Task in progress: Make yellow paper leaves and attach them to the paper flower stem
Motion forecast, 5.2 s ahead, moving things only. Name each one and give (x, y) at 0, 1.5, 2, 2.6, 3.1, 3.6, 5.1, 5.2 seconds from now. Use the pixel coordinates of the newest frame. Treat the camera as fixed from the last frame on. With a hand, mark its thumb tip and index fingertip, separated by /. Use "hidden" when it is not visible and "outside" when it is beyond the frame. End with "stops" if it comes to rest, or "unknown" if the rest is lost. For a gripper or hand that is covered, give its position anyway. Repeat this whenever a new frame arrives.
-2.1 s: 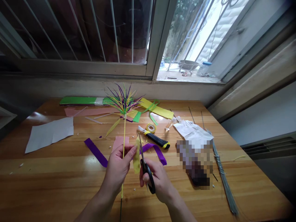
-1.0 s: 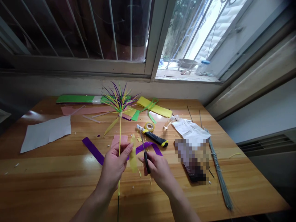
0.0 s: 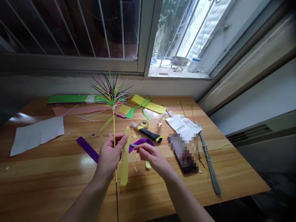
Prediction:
multicolored paper flower on a yellow stem: (114, 116) (119, 128) stops
yellow paper leaf: (125, 157) (133, 126) (137, 125) (132, 122) (133, 124) stops
left hand: (128, 136)/(126, 136) (128, 133)/(127, 140) (129, 132)/(132, 139) (129, 133)/(133, 135) (133, 139)/(126, 145) (133, 140)/(132, 146) (134, 143)/(124, 147) (134, 142)/(128, 145)
right hand: (138, 149)/(134, 151) (135, 128)/(130, 119) (132, 126)/(128, 127) (124, 126)/(121, 127) (125, 130)/(122, 132) (128, 131)/(125, 133) (126, 138)/(126, 139) (126, 137)/(125, 139)

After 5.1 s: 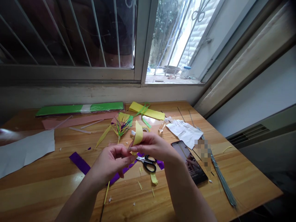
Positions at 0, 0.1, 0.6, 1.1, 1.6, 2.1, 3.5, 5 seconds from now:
yellow paper leaf: (138, 136) (138, 136) (138, 135) (136, 136) (138, 135) (143, 128) (141, 130) (145, 126)
left hand: (139, 157)/(128, 162) (139, 156)/(132, 158) (136, 152)/(138, 153) (138, 158)/(129, 163) (138, 158)/(140, 162) (140, 151)/(135, 153) (140, 154)/(134, 162) (134, 142)/(137, 146)
right hand: (130, 151)/(129, 153) (131, 150)/(129, 152) (130, 149)/(128, 150) (127, 152)/(126, 153) (131, 147)/(130, 149) (133, 136)/(131, 137) (133, 142)/(132, 143) (134, 134)/(133, 136)

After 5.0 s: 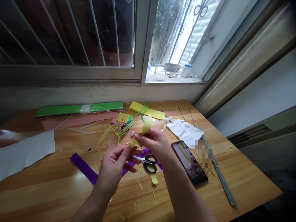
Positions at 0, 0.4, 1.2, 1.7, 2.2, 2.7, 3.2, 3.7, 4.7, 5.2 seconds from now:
yellow paper leaf: (145, 128) (146, 128) (141, 130) (141, 132) (140, 132) (138, 135) (135, 142) (133, 147) (120, 147) (117, 145)
left hand: (134, 145)/(138, 148) (131, 145)/(130, 139) (129, 147)/(127, 147) (134, 149)/(131, 146) (133, 147)/(130, 141) (137, 151)/(140, 153) (139, 161)/(140, 154) (137, 147)/(140, 153) (118, 137)/(126, 132) (117, 137)/(124, 132)
right hand: (134, 137)/(133, 138) (135, 135)/(135, 136) (132, 134)/(134, 139) (131, 135)/(133, 139) (132, 137)/(132, 140) (129, 144)/(128, 145) (129, 158)/(122, 148) (131, 162)/(131, 126) (141, 136)/(142, 142) (131, 159)/(134, 165)

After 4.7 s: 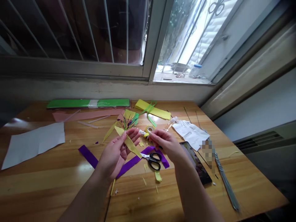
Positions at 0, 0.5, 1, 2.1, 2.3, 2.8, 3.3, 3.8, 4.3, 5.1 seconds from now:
left hand: (127, 132)/(134, 128) (126, 132)/(133, 128) (129, 133)/(136, 130) (133, 134)/(138, 132) (132, 135)/(139, 133) (138, 138)/(133, 126) (134, 138)/(128, 127) (138, 138)/(130, 127) (138, 139)/(133, 128) (131, 135)/(136, 130)
right hand: (149, 133)/(150, 139) (139, 154)/(141, 160) (141, 155)/(145, 158) (140, 160)/(144, 162) (140, 161)/(145, 162) (147, 145)/(145, 149) (145, 144)/(140, 147) (143, 148)/(139, 157) (143, 149)/(139, 159) (138, 156)/(141, 161)

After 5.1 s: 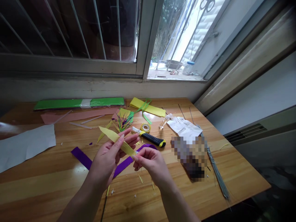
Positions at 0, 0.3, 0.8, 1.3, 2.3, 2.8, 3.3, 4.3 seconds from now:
yellow paper leaf: (118, 141) (117, 141) (116, 140) (115, 141) (110, 138) (112, 138) (110, 140) (113, 142)
left hand: (125, 134)/(130, 129) (124, 133)/(129, 129) (124, 134)/(130, 129) (122, 134)/(129, 129) (117, 131)/(123, 125) (116, 131)/(123, 126) (118, 134)/(126, 128) (121, 138)/(129, 132)
right hand: (133, 156)/(136, 160) (135, 153)/(130, 162) (131, 157)/(134, 163) (130, 161)/(135, 164) (130, 151)/(132, 162) (130, 153)/(124, 162) (122, 172)/(116, 167) (115, 180)/(125, 175)

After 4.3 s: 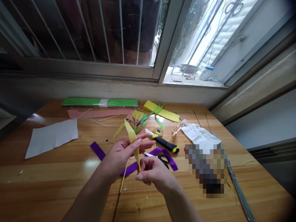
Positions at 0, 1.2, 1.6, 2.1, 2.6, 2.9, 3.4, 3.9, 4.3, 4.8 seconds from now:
yellow paper leaf: (134, 141) (134, 141) (135, 141) (136, 142) (136, 142) (136, 142) (135, 142) (135, 144) (135, 143) (145, 137)
left hand: (144, 138)/(150, 134) (144, 138)/(150, 135) (145, 139)/(150, 133) (144, 138)/(149, 134) (145, 140)/(150, 134) (144, 139)/(149, 133) (143, 138)/(148, 132) (143, 139)/(148, 132) (143, 139)/(148, 131) (129, 128)/(125, 118)
right hand: (135, 178)/(143, 175) (134, 175)/(143, 172) (134, 168)/(142, 174) (134, 170)/(139, 173) (134, 169)/(144, 173) (133, 167)/(140, 173) (136, 167)/(137, 172) (134, 178)/(140, 174) (133, 174)/(140, 173) (142, 158)/(145, 159)

